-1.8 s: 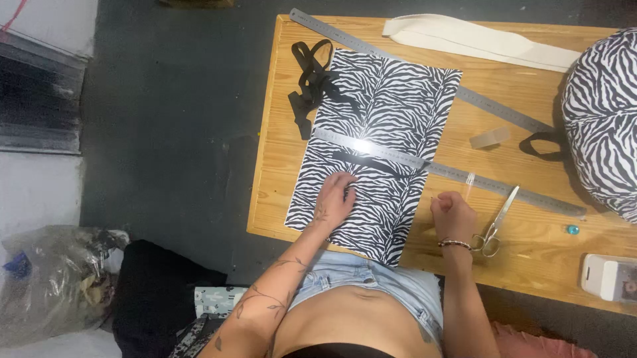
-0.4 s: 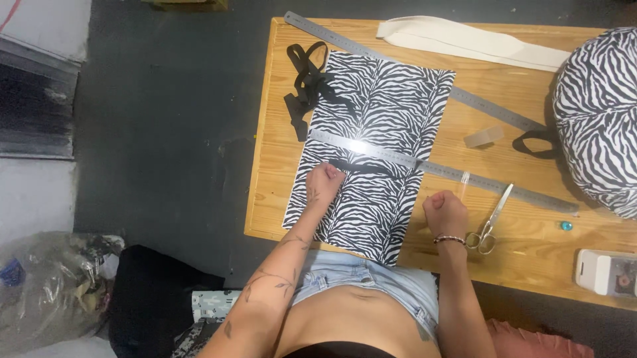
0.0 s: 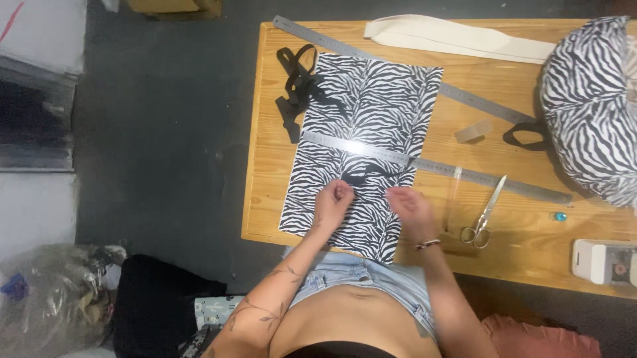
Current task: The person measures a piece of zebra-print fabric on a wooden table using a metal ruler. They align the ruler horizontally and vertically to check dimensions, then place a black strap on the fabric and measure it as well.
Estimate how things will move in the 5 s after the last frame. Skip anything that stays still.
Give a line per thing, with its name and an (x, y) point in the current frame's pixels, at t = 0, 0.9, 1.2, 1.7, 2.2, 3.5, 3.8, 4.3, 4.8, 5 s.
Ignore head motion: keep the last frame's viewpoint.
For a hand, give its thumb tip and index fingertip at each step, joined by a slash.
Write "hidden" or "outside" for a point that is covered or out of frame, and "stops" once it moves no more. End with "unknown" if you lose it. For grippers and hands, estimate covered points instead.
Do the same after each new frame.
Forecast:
short black strap: (370, 172) (377, 177) (368, 182) (365, 179) (352, 145) stops
left hand: (351, 192)/(350, 190) (357, 187)/(354, 185) (343, 193)/(338, 188) (332, 184)/(327, 178) (312, 138)/(303, 132) (337, 168)/(317, 138) stops
right hand: (389, 199)/(390, 187) (420, 201)/(418, 197) (435, 197)/(438, 189) (401, 175)/(402, 171) (395, 156)/(396, 149) (361, 174)/(373, 155) (363, 175)/(374, 153) (364, 177)/(380, 153) stops

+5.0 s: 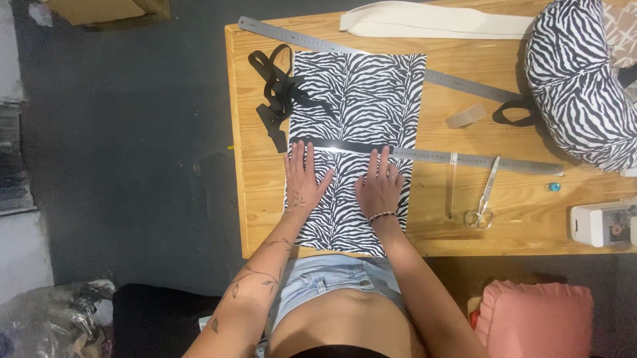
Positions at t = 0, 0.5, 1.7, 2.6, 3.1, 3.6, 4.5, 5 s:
short black strap: (340, 145) (340, 146) (344, 156) (338, 152) (340, 184) (341, 202) (341, 187) (347, 185)
left hand: (333, 170)/(311, 143) (328, 169)/(308, 144) (331, 188)/(321, 163) (324, 175)/(317, 155) (327, 195)/(321, 175) (319, 218)/(321, 203) (320, 215)/(318, 191) (306, 220)/(310, 209)
right hand: (362, 179)/(374, 152) (362, 180)/(376, 151) (370, 192)/(376, 166) (371, 180)/(365, 165) (376, 189)/(373, 173) (385, 208)/(379, 202) (385, 196)/(385, 187) (408, 192)/(410, 184)

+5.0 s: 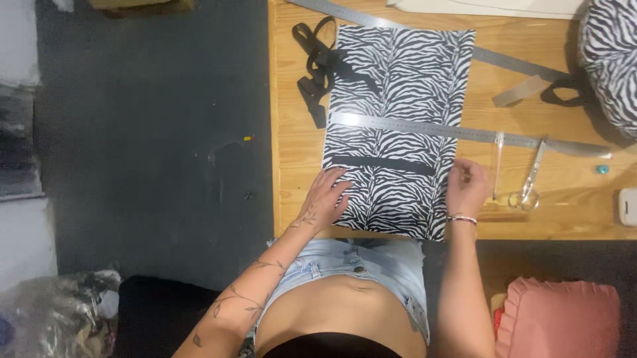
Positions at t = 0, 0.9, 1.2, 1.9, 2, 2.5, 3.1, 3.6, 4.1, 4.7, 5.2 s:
long metal ruler: (495, 59) (495, 59) (479, 53) (478, 1) outside (365, 7) (261, 113) (299, 128) (352, 141) (394, 17) (370, 9)
left hand: (346, 197)/(351, 185) (376, 174)/(382, 163) (422, 152)/(427, 139) (459, 132)/(462, 111) (456, 136)/(459, 117) (389, 83)/(383, 81) (235, 125)/(247, 127) (189, 123)/(202, 137) (364, 139)/(350, 116) (399, 26)/(402, 2) (369, 15)/outside
right hand: (454, 170)/(456, 161) (508, 49)/(501, 44) (482, 67)/(485, 46) (493, 9)/(485, 15) outside (374, 19)/(361, 3) (256, 118)/(245, 107) (343, 144)/(348, 125) (409, 238)/(410, 222) (370, 174)/(380, 159) (341, 161)/(349, 147)

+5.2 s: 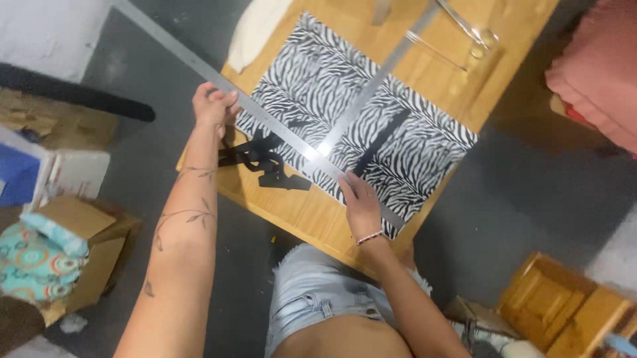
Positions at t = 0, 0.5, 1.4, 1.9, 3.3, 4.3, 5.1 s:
long metal ruler: (234, 92) (237, 100) (232, 96) (233, 99) (235, 101) (245, 108) (247, 109)
left hand: (236, 92)/(212, 85) (237, 96)/(221, 92) (248, 104)/(225, 99) (248, 106)/(226, 103) (360, 217)/(349, 183) (358, 212)/(350, 181) (358, 212)/(351, 181)
right hand: (349, 189)/(340, 176) (381, 234)/(387, 216) (381, 240)/(384, 219) (381, 239)/(383, 219) (379, 206)/(379, 202) (334, 151)/(322, 137) (335, 151)/(323, 137)

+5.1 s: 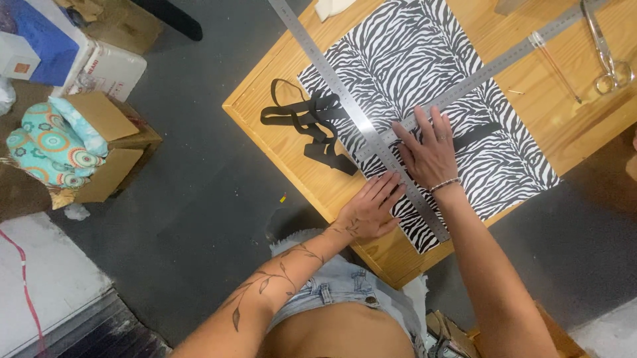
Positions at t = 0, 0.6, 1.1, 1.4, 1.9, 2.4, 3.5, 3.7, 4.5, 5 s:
long metal ruler: (323, 67) (322, 62) (321, 62) (321, 62) (320, 63) (322, 63) (309, 45) (304, 37) (287, 42) outside
left hand: (403, 218)/(408, 183) (404, 218)/(409, 185) (404, 218)/(408, 184) (404, 217)/(408, 183) (403, 218)/(408, 185) (403, 219)/(408, 186) (368, 128)/(366, 123) (295, 41)/(301, 25) (272, 34)/(272, 32) outside
right hand: (399, 144)/(393, 124) (397, 143)/(392, 124) (397, 142)/(393, 123) (397, 142)/(393, 123) (397, 142)/(394, 124) (399, 143)/(399, 120) (424, 218)/(419, 203) (426, 216)/(421, 205) (428, 221)/(436, 220) (542, 175)/(554, 172)

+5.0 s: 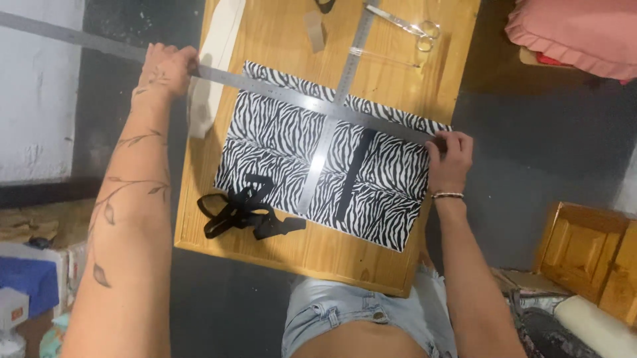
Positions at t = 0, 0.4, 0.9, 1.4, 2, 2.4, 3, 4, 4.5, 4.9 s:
long metal ruler: (204, 73) (218, 71) (221, 69) (221, 69) (219, 71) (202, 73) outside outside outside outside
left hand: (186, 67)/(192, 68) (191, 73)/(201, 69) (198, 68)/(204, 65) (208, 65)/(211, 65) (203, 70)/(210, 65) (186, 57)/(187, 63) (275, 3)/outside (353, 212)/(323, 210) (352, 203)/(321, 207) (352, 203)/(320, 208)
right hand: (431, 142)/(436, 135) (431, 146)/(445, 140) (432, 146)/(450, 138) (431, 148)/(448, 139) (432, 148)/(450, 139) (426, 152)/(448, 138) (439, 91)/(437, 67) (433, 17)/outside (452, 90)/(444, 72) (459, 143)/(450, 124)

